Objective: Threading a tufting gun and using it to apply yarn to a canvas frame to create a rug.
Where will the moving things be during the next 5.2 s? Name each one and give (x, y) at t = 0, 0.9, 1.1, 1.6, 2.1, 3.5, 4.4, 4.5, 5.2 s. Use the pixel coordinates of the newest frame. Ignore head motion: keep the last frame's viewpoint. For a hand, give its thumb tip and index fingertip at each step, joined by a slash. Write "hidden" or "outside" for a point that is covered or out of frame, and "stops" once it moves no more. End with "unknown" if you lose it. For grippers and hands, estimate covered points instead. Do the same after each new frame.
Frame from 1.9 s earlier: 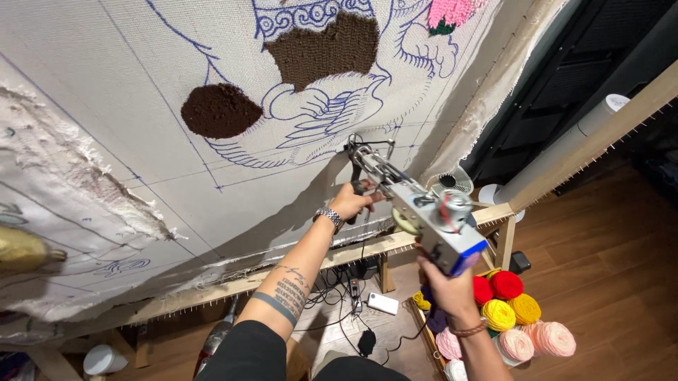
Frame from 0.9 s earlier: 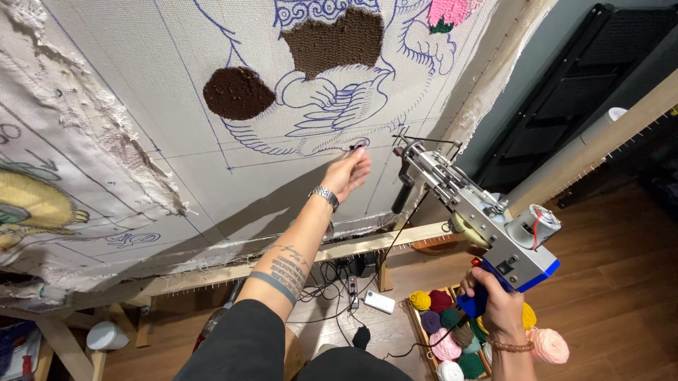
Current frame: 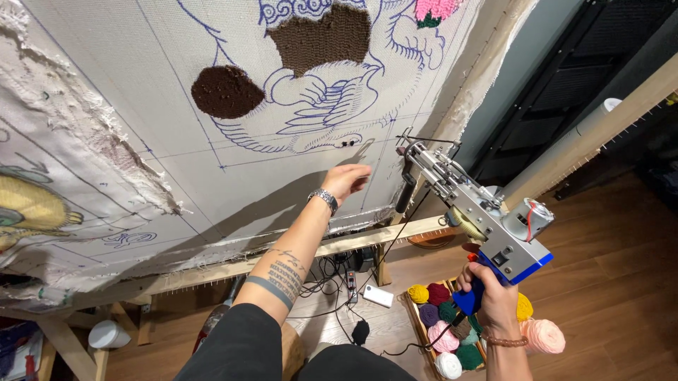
left hand: (370, 170)/(370, 169) (356, 171)/(354, 171) (356, 175)/(353, 177) (361, 154)/(361, 156) (360, 173)/(358, 174) (361, 164)/(366, 166) (356, 171)/(353, 174) (355, 180)/(352, 180) (396, 216)/(397, 199)
right hand: (469, 264)/(475, 276) (470, 262)/(475, 269) (471, 262)/(475, 264) (473, 264)/(474, 260) (468, 266)/(472, 269) (472, 270)/(475, 272) (477, 272)/(475, 266) (475, 274)/(470, 264) (483, 277)/(482, 268)

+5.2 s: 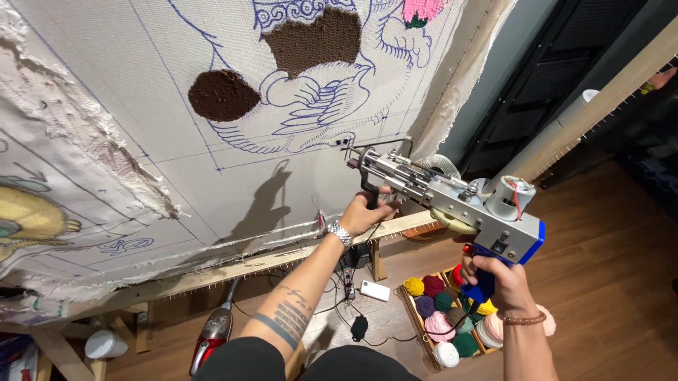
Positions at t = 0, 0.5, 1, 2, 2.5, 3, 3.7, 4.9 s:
silver and blue tufting gun: (461, 205) (424, 219) (337, 214) (336, 196) (424, 188) (463, 194) (438, 187) (444, 191)
left hand: (390, 208)/(390, 192) (363, 227)/(363, 229) (283, 243)/(286, 240) (284, 206)/(285, 210) (359, 201)/(360, 197) (398, 201)/(395, 197) (367, 198)/(374, 195) (371, 188)/(362, 198)
right hand: (474, 259)/(473, 251) (449, 265)/(450, 247) (386, 191)/(386, 155) (369, 207)/(358, 188) (438, 220)/(440, 229) (474, 227)/(478, 243) (463, 230)/(464, 229) (458, 230)/(460, 241)

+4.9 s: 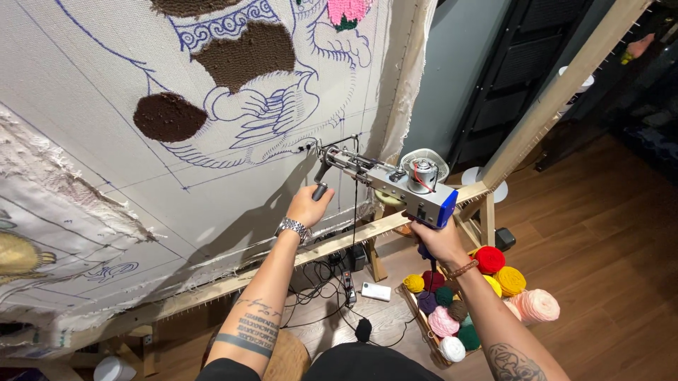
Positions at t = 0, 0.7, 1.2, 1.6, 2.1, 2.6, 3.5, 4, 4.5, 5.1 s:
silver and blue tufting gun: (400, 188) (394, 184) (372, 180) (360, 184) (358, 180) (364, 178) (410, 195) (425, 186) (422, 188) (411, 197)
left hand: (333, 192)/(327, 203) (328, 188)/(324, 196) (310, 171)/(305, 176) (303, 166)/(297, 170) (299, 162)/(293, 165) (303, 165)/(299, 167) (367, 188)/(369, 190) (305, 149)/(315, 152) (315, 144)/(317, 148) (327, 190)/(329, 179)
right hand: (412, 226)/(414, 237) (404, 218)/(404, 220) (366, 213)/(364, 210) (354, 224)/(360, 211) (350, 222)/(351, 215) (356, 214)/(359, 226) (412, 234)/(416, 236) (425, 230)/(430, 231) (423, 235)/(429, 232) (414, 239)/(418, 241)

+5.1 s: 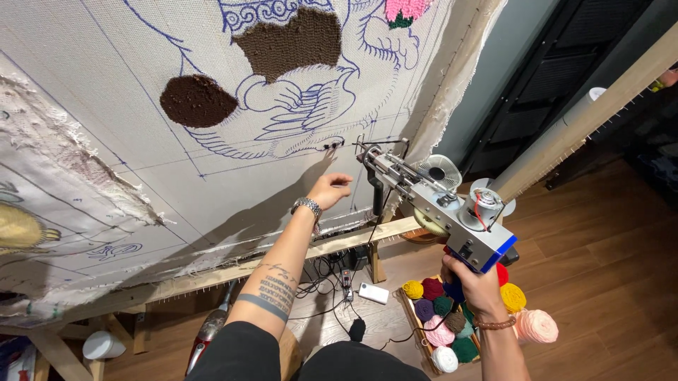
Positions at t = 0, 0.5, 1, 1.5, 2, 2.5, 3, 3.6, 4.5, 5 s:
silver and blue tufting gun: (445, 212) (432, 212) (430, 210) (433, 211) (426, 207) (421, 205) (415, 201) (384, 191) (381, 186) (419, 200)
left hand: (350, 192)/(353, 181) (383, 202)/(384, 200) (380, 195)/(365, 181) (384, 207)/(378, 213) (380, 210)/(379, 209) (373, 208)/(375, 206) (376, 201)/(371, 200) (359, 177)/(356, 176) (358, 164)/(355, 163) (372, 192)/(373, 179)
right hand: (444, 257)/(447, 259) (433, 259)/(437, 262) (429, 256)/(434, 256) (433, 257)/(436, 255) (422, 251)/(429, 255) (416, 248)/(425, 255) (409, 242)/(417, 246) (380, 242)/(405, 216) (382, 237)/(393, 227) (416, 244)/(421, 241)

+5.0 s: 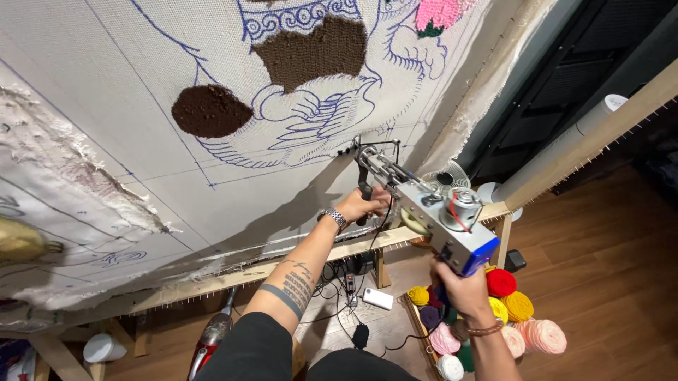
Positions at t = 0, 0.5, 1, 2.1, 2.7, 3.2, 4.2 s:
silver and blue tufting gun: (434, 215) (470, 228) (479, 224) (257, 202) (243, 200) (236, 208) (293, 201)
left hand: (384, 205)/(384, 190) (406, 212)/(413, 211) (397, 209)/(406, 206) (207, 233)/(220, 233) (195, 226)/(209, 224) (190, 233)/(197, 235) (242, 218)/(246, 223)
right hand: (433, 263)/(438, 261) (467, 278)/(471, 272) (482, 279)/(478, 274) (361, 149)/(361, 149) (358, 167)/(360, 161) (351, 157)/(354, 152) (340, 226)/(326, 217)

